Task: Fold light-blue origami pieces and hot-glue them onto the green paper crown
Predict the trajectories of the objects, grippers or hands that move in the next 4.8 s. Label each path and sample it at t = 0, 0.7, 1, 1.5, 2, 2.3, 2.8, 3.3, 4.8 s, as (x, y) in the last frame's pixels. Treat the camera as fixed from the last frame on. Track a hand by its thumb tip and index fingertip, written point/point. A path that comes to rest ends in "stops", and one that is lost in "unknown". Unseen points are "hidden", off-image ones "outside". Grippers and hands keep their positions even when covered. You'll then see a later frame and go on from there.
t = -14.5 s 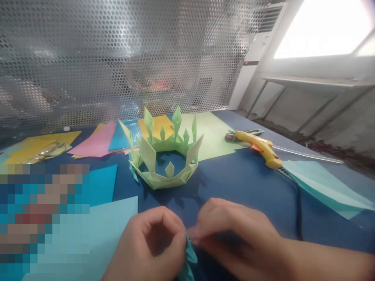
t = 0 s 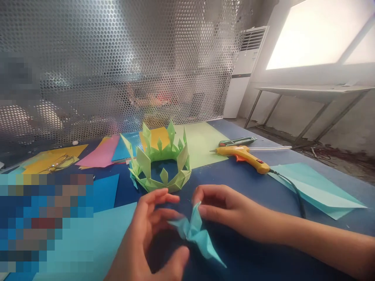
green paper crown: (161, 164) (163, 163) (170, 167) (170, 162) stops
light-blue origami piece: (195, 233) (205, 239) (216, 249) (217, 228) (203, 196) (193, 192) (187, 190) stops
left hand: (179, 234)/(167, 195) (149, 170)/(144, 165) (164, 178)/(156, 177) (199, 191)/(189, 183) (202, 176)/(194, 172) (205, 178)/(197, 176) (204, 178)/(195, 175) (204, 179)/(195, 173) (205, 178)/(197, 178)
right hand: (193, 214)/(200, 216) (220, 231)/(234, 233) (232, 238)/(249, 250) (233, 218)/(246, 230) (213, 191)/(218, 200) (195, 189)/(206, 195) (188, 187)/(199, 193) (186, 185)/(197, 192) (184, 186)/(193, 185)

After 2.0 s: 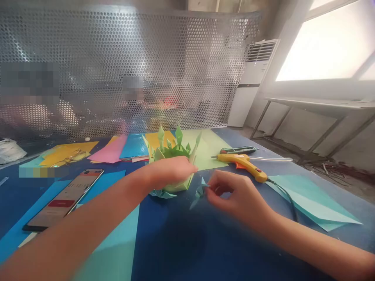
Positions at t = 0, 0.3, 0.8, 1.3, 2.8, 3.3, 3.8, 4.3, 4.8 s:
green paper crown: (173, 162) (172, 162) (171, 161) (172, 161) (171, 161) (172, 161) (170, 159) (182, 158) (190, 159)
light-blue origami piece: (199, 193) (191, 189) (185, 188) (186, 188) (186, 187) (186, 187) (186, 172) (197, 171) (201, 171)
left hand: (200, 176)/(193, 173) (203, 179)/(196, 177) (201, 178)/(194, 176) (201, 179)/(194, 174) (202, 178)/(195, 178) (203, 173)/(197, 176) (192, 152)/(189, 153) (206, 170)/(205, 156) (208, 136)/(188, 121)
right hand: (208, 189)/(211, 197) (193, 187)/(202, 193) (187, 185)/(196, 191) (185, 183)/(195, 190) (184, 183)/(192, 184) (186, 184)/(190, 183) (193, 174)/(204, 180) (194, 174)/(197, 184) (201, 167)/(195, 168)

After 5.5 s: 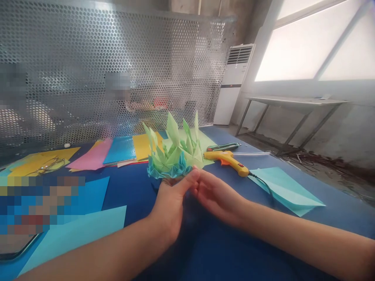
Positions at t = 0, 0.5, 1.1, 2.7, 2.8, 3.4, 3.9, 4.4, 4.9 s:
green paper crown: (176, 154) (181, 145) (159, 162) (160, 166) (158, 164) (147, 160) (143, 158) stops
light-blue origami piece: (180, 166) (176, 154) (164, 192) (168, 198) (167, 196) (159, 188) (155, 185) stops
yellow hot glue gun: (227, 160) (227, 160) (227, 160) hidden (224, 159) (219, 151) (204, 163) (198, 169) (196, 169)
left hand: (191, 165)/(188, 163) (187, 150)/(184, 145) (170, 193)/(166, 187) (167, 199)/(166, 193) (165, 197)/(164, 192) (159, 188)/(153, 191) (156, 186)/(150, 191) (157, 185)/(149, 189) (156, 187)/(147, 194)
right hand: (188, 164)/(181, 164) (182, 171)/(192, 187) (169, 198)/(177, 194) unknown

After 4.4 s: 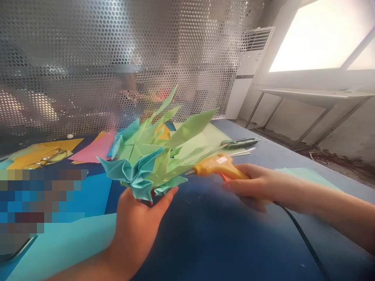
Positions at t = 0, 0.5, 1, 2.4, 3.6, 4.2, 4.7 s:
green paper crown: (155, 153) (154, 154) (155, 154) (156, 154) (152, 152) (154, 150) (164, 160)
light-blue origami piece: (169, 185) (170, 186) (171, 185) (172, 184) (170, 183) (169, 183) (178, 196)
yellow hot glue gun: (221, 167) (219, 168) (220, 166) (224, 163) (226, 161) (240, 147) (242, 147)
left hand: (172, 186)/(163, 191) (171, 189)/(159, 196) (172, 190)/(157, 198) (171, 182)/(159, 185) (169, 185)/(160, 190) (169, 182)/(157, 181) (177, 192)/(171, 185)
right hand: (216, 188)/(232, 189) (211, 190)/(224, 191) (214, 189)/(228, 191) (226, 191)/(234, 189) (224, 189)/(235, 186) (235, 163)/(243, 167) (235, 152)/(237, 150)

